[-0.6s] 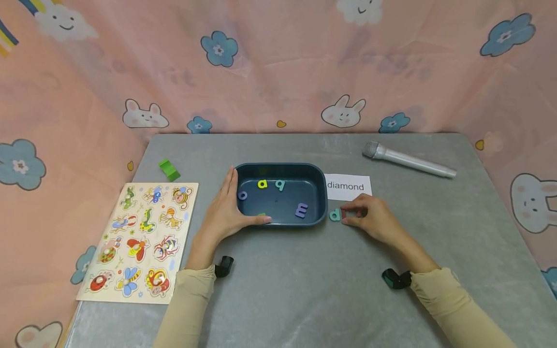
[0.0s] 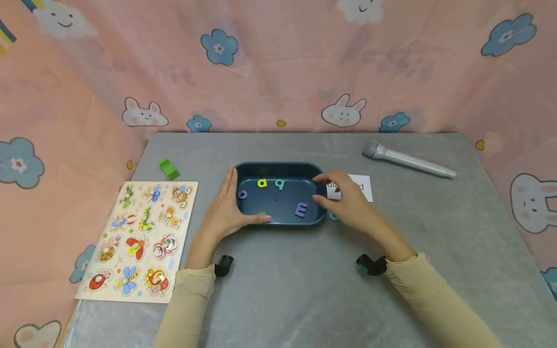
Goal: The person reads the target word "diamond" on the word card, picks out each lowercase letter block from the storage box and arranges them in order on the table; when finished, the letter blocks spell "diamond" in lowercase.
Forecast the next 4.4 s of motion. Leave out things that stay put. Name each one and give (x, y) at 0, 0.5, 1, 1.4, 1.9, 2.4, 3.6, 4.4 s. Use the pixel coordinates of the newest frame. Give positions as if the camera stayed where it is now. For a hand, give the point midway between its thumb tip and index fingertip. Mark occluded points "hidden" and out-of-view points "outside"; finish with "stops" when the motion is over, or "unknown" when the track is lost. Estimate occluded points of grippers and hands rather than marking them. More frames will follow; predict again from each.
yellow letter a block: (262, 183) (262, 183) (261, 183) (268, 193) (275, 201) (277, 196) (355, 212) (353, 216)
right hand: (321, 191) (277, 194) (271, 196) (277, 198) (284, 202) (286, 198) (360, 213) (357, 209)

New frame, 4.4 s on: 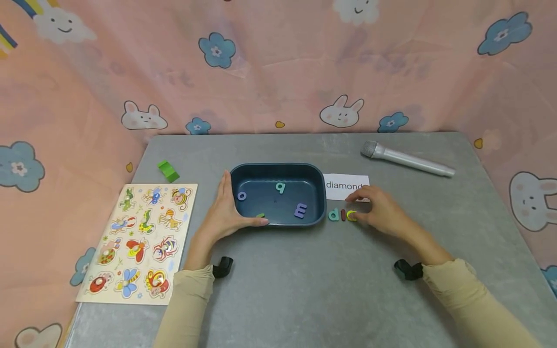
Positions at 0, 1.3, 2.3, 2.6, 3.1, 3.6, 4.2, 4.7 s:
purple letter m block: (300, 210) (300, 210) (295, 201) (301, 196) (345, 194) (370, 205) (368, 215) (367, 215)
right hand: (356, 209) (304, 211) (301, 203) (307, 198) (350, 197) (375, 208) (372, 216) (370, 211)

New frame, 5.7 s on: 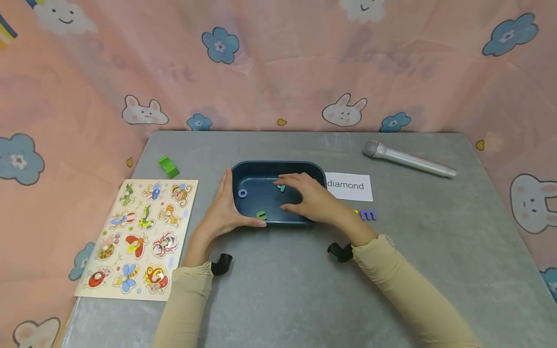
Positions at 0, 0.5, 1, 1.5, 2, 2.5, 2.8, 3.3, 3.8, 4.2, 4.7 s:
purple letter o block: (242, 192) (243, 193) (249, 198) (275, 205) (288, 202) (321, 198) (343, 197) (384, 204) (385, 212) (384, 215) hidden
right hand: (286, 196) (255, 199) (260, 203) (283, 211) (295, 207) (329, 204) (350, 203) (384, 206) (389, 213) (385, 213) (339, 201)

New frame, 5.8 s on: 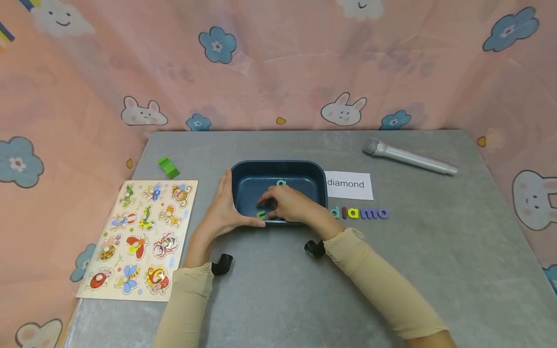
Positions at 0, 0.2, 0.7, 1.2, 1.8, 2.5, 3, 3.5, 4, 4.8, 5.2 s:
green letter n block: (261, 215) (261, 214) (270, 208) (300, 199) (362, 194) (396, 210) stops
teal letter d block: (281, 183) (281, 183) (281, 183) (281, 183) (281, 183) (281, 183) (281, 183) (281, 183) (281, 183) (281, 188) (282, 199)
right hand: (269, 211) (269, 214) (277, 207) (304, 203) (362, 198) (398, 212) (393, 211) (341, 189) (291, 188) (284, 196) (288, 200)

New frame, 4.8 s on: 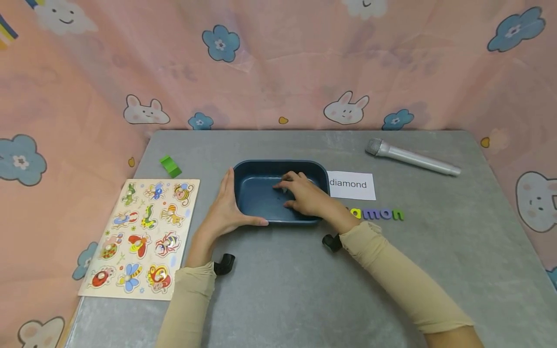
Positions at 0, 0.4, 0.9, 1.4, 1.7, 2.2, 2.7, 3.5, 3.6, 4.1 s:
teal letter d block: (284, 188) (284, 199) (294, 186) (341, 176) (369, 182) (406, 198) (410, 213) (410, 213) (411, 213) hidden
right hand: (286, 196) (290, 200) (296, 189) (340, 176) (368, 183) (408, 194) (416, 207) (417, 207) (417, 207) (408, 185)

